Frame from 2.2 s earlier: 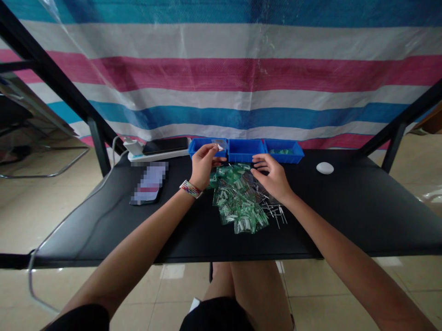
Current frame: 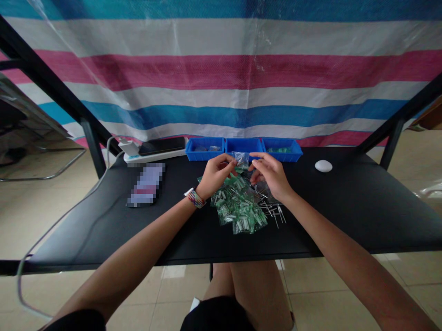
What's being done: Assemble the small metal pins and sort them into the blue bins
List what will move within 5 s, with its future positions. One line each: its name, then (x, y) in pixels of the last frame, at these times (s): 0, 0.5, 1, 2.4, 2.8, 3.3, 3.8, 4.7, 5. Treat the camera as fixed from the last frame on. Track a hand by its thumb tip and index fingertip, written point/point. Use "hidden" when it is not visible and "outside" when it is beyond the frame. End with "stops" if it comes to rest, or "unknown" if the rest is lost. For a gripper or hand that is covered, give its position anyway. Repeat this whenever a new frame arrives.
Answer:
small green bag of metal pins: hidden hidden hidden (249, 171) (245, 166) (247, 157) (244, 161) (241, 165) (242, 161)
left hand: (240, 162)/(235, 167) (238, 163)/(239, 161) (242, 163)/(239, 169) (247, 176)/(246, 174) (242, 167)/(238, 167) (237, 156)/(240, 174) (243, 164)/(239, 165) (243, 167)/(243, 170) (244, 164)/(243, 166)
right hand: (253, 160)/(249, 155) (250, 164)/(253, 162) (247, 173)/(239, 174) (255, 167)/(249, 164) (249, 166)/(250, 166) (256, 162)/(252, 156) (259, 152)/(252, 162) (252, 173)/(246, 170) (248, 165)/(247, 153)

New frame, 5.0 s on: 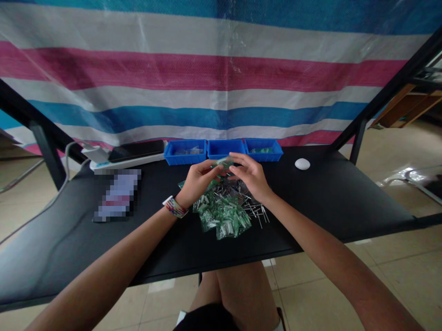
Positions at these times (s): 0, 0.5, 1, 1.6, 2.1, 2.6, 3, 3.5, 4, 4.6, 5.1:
small green bag of metal pins: (224, 165) (267, 136) (266, 150) (266, 150) hidden hidden hidden hidden hidden hidden hidden
small green bag of metal pins: hidden hidden hidden (233, 159) (223, 170) (222, 173) (222, 172) (221, 170) (220, 170) (222, 169) (256, 146)
left hand: (226, 168)/(226, 169) (218, 170)/(221, 170) (218, 177)/(222, 175) (222, 172)/(223, 167) (217, 169)/(214, 175) (213, 169)/(212, 177) (218, 171)/(216, 180) (217, 171)/(216, 175) (208, 163)/(209, 184) (217, 172)/(219, 170) (212, 169)/(216, 173)
right hand: (230, 168)/(229, 155) (275, 140)/(271, 135) (241, 165)/(236, 159) (239, 158)/(235, 158) (227, 170)/(227, 170) (229, 171)/(231, 171) (232, 175)/(223, 175) (227, 170)/(227, 172) (233, 171)/(225, 171) (230, 172)/(230, 149) (258, 147)/(256, 145)

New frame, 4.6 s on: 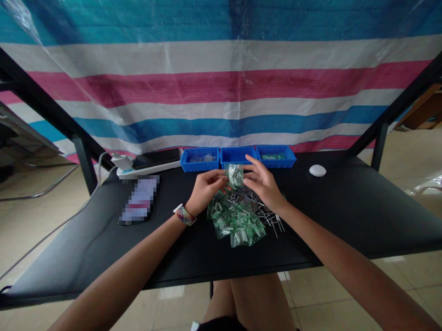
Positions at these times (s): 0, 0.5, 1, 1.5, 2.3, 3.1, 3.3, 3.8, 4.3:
small green bag of metal pins: (235, 176) (268, 152) (273, 156) (273, 156) hidden hidden hidden hidden hidden
small green bag of metal pins: hidden hidden hidden hidden (233, 175) (235, 176) (240, 168) (233, 173) (251, 155)
left hand: (230, 179)/(232, 177) (226, 175)/(229, 180) (234, 189)/(233, 181) (228, 182)/(230, 182) (224, 169)/(226, 192) (233, 176)/(231, 181) (227, 170)/(228, 187) (231, 176)/(231, 181) (231, 181)/(232, 173)
right hand: (243, 179)/(243, 156) (271, 153)/(268, 152) (277, 155)/(276, 148) (243, 184)/(235, 173) (242, 175)/(241, 175) (240, 176)/(241, 176) (247, 172)/(244, 170) (248, 175)/(241, 161) (257, 162)/(255, 161)

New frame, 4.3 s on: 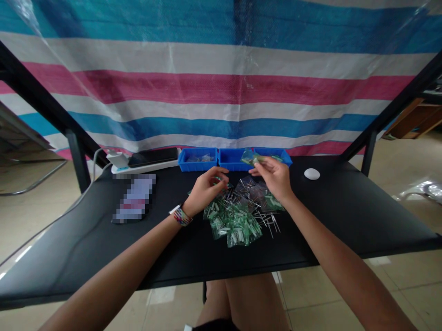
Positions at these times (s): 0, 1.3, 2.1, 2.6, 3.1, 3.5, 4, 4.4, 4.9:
small green bag of metal pins: (250, 157) (270, 159) (270, 159) hidden hidden hidden hidden hidden hidden
small clear plastic parts bag: hidden (249, 188) (237, 178) (237, 182) (234, 180) (237, 183) (232, 181) (208, 158) (206, 160)
left hand: (230, 181)/(230, 174) (230, 193)/(237, 194) (232, 182)/(228, 185) (229, 183)/(232, 180) (233, 180)/(232, 188) (231, 186)/(238, 179) (229, 177)/(230, 186) (206, 159)/(205, 164) (205, 166)/(208, 160)
right hand: (255, 164)/(253, 162) (253, 188)/(254, 188) (244, 173)/(242, 175) (242, 178)/(242, 172) (242, 182)/(236, 180) (241, 175)/(238, 179) (238, 180)/(240, 174) (251, 176)/(252, 177) (252, 187)/(249, 187)

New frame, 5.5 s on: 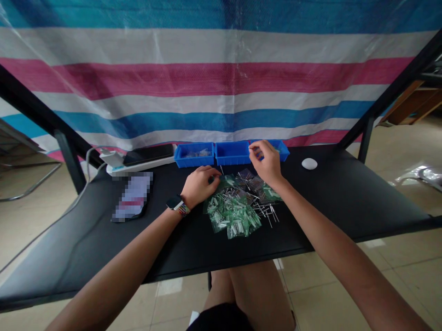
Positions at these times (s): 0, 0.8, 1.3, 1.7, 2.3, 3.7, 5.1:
left hand: (218, 178)/(221, 177) (222, 182)/(225, 182) (225, 183)/(228, 184) (224, 185)/(228, 185) (225, 187)/(229, 185) (225, 188)/(229, 185) (227, 177)/(227, 180)
right hand: (252, 151)/(249, 152) (245, 176)/(237, 177) (246, 177)/(242, 179) (246, 180)/(244, 181) (244, 178)/(243, 182) (249, 181)/(248, 184) (232, 177)/(238, 178)

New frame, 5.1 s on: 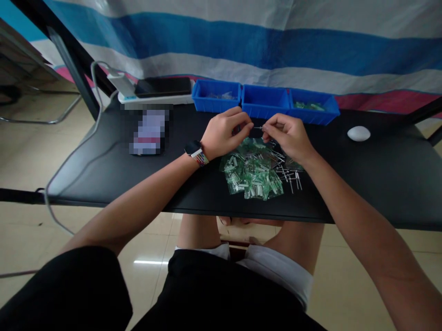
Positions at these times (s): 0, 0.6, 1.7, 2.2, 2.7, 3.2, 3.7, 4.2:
thin metal pin: (258, 128) (258, 127) (257, 125) (273, 110) (269, 93) (259, 105) hidden hidden
thin metal pin: (245, 121) (245, 121) (245, 121) (245, 121) (245, 121) (247, 124) (249, 127) (268, 117)
left hand: (252, 128)/(250, 132) (254, 127)/(250, 129) (251, 126)/(250, 127) (249, 163)/(253, 164) (190, 252)/(196, 243) (184, 260)/(192, 256) (191, 214)/(193, 211) (197, 207)/(201, 204)
right hand: (261, 126)/(265, 132) (263, 122)/(263, 132) (262, 126)/(266, 127) (277, 116)/(281, 117) (282, 90)/(276, 90) (243, 126)/(243, 124) (250, 127)/(251, 128) (272, 113)/(272, 114)

